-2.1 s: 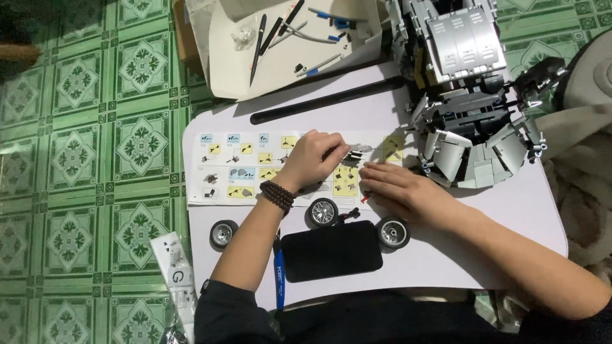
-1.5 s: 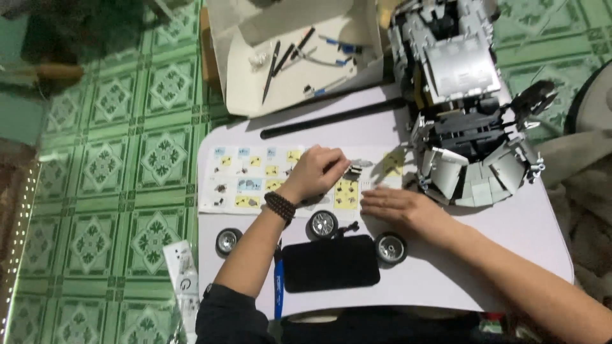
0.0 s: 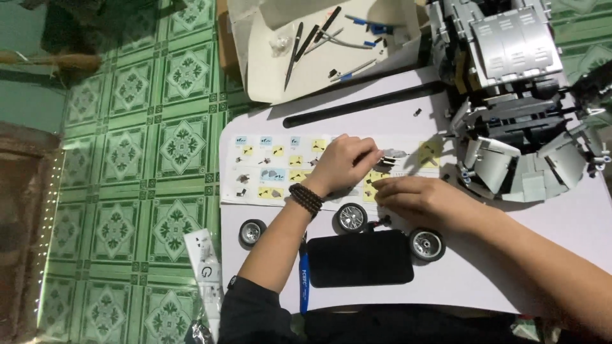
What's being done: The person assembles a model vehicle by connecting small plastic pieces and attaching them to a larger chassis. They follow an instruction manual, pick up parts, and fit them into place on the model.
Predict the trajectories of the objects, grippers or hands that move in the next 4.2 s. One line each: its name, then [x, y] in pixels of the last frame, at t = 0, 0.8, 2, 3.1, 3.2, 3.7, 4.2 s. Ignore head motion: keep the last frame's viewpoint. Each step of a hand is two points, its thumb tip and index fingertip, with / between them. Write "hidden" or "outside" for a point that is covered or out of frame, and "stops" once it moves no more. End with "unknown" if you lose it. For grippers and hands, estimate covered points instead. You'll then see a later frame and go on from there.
left hand: [379, 151]/[373, 159] [360, 133]/[366, 123] [387, 110]/[381, 111] [372, 157]/[368, 160] [365, 166]/[362, 168] [363, 183]/[366, 182] [364, 174]/[370, 162]

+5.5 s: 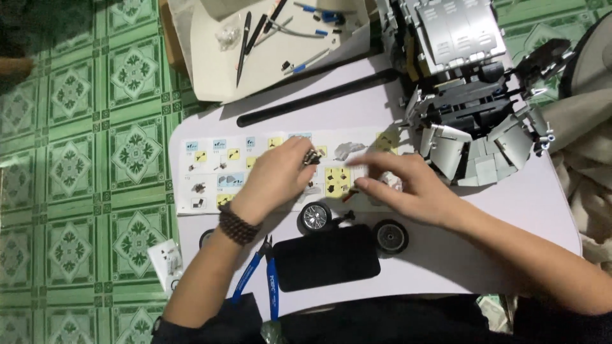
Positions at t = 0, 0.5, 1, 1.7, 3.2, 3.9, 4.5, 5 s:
small black and silver brick sub-assembly: [312, 157] [296, 162] [346, 168] [316, 162] [310, 157] [318, 163] [320, 166] [329, 172]
left hand: [309, 166]/[310, 154] [297, 171]/[297, 157] [334, 177]/[343, 159] [306, 169]/[310, 163] [302, 159]/[305, 156] [310, 164]/[312, 159] [311, 168]/[314, 162] [318, 174]/[322, 169]
right hand: [361, 179]/[347, 163] [352, 199]/[375, 193] [367, 172]/[339, 159] [374, 179]/[363, 178] [358, 196]/[341, 176] [356, 196]/[342, 176] [354, 197]/[347, 187] [349, 191]/[338, 181]

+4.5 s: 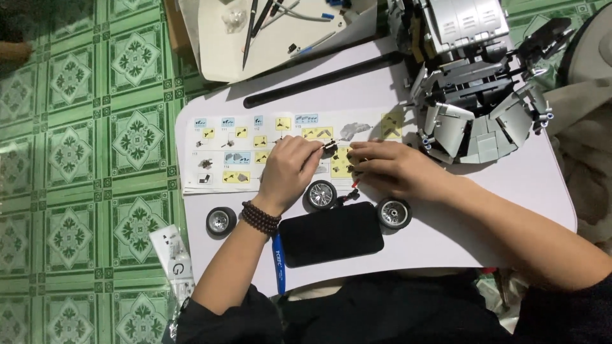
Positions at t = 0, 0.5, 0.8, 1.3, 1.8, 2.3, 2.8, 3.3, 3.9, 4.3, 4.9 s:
small black and silver brick sub-assembly: [329, 148] [338, 155] [336, 155] [334, 156] [335, 154] [345, 164] [345, 165] [347, 166] [343, 161] [336, 156] [328, 150]
left hand: [320, 150]/[323, 146] [327, 157]/[330, 152] [327, 155]/[329, 151] [326, 154]/[327, 154] [326, 155]/[327, 154] [335, 166]/[337, 161] [338, 169]/[339, 164] [343, 170]/[346, 158] [337, 165]/[342, 156] [332, 163]/[335, 153] [326, 154]/[326, 146]
right hand: [362, 179]/[355, 169] [357, 173]/[347, 163] [355, 174]/[349, 171] [355, 175]/[351, 172] [356, 173]/[351, 170] [357, 170]/[353, 163] [352, 165]/[352, 157] [352, 164]/[353, 162] [355, 164]/[355, 148] [371, 165]/[391, 110] [371, 162]/[389, 118]

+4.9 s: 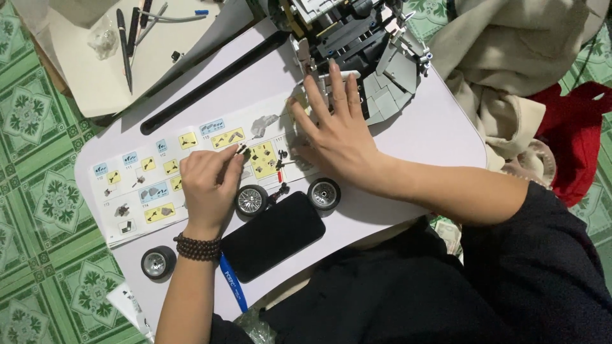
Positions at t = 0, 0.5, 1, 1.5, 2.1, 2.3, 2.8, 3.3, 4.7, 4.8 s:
large silver and black model car chassis: [346, 40] [346, 40] [346, 40] [356, 49] [355, 49] [355, 48] [354, 47] [355, 48] [363, 52] [365, 53]
left hand: [241, 157]/[238, 149] [243, 157]/[239, 148] [273, 160]/[274, 138] [347, 118]/[356, 75] [342, 100]/[352, 84] [340, 100]/[346, 83] [352, 118]/[353, 87] [337, 107]/[349, 79] [350, 103]/[375, 55] [350, 104]/[373, 54]
right hand: [292, 149]/[292, 100] [286, 152]/[298, 103] [403, 134]/[392, 80] [414, 125]/[373, 85] [392, 119]/[377, 107] [392, 120]/[380, 104] [394, 119]/[383, 105] [392, 116]/[380, 96] [399, 109]/[393, 102] [397, 112]/[393, 106]

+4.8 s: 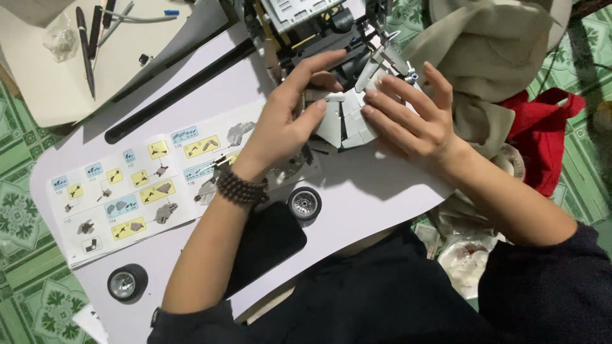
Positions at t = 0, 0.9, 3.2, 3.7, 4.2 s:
large silver and black model car chassis: [330, 53] [335, 56] [347, 31] [354, 55] [384, 53]
left hand: [318, 106]/[337, 53] [310, 93]/[333, 62] [341, 101]/[341, 98] [109, 263]/[97, 257] [159, 283]/[132, 269]
right hand: [367, 111]/[362, 105] [367, 129]/[369, 95] [421, 99]/[428, 108] [322, 158]/[301, 150] [250, 210]/[225, 194]

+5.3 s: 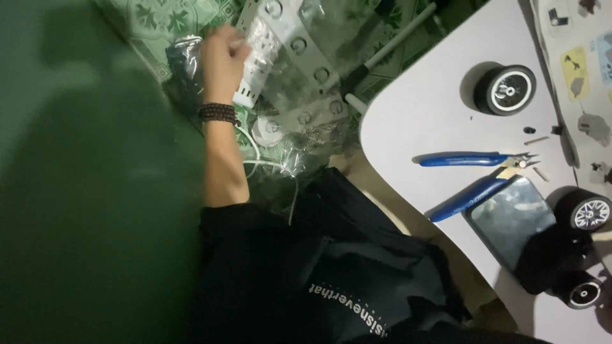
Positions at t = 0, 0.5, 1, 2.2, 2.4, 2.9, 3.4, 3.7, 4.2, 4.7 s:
left hand: [246, 50]/[243, 36] [252, 51]/[233, 10] [374, 103]/[376, 97] [579, 199]/[591, 179] [554, 179]/[560, 175] [568, 188]/[596, 188] outside outside outside outside

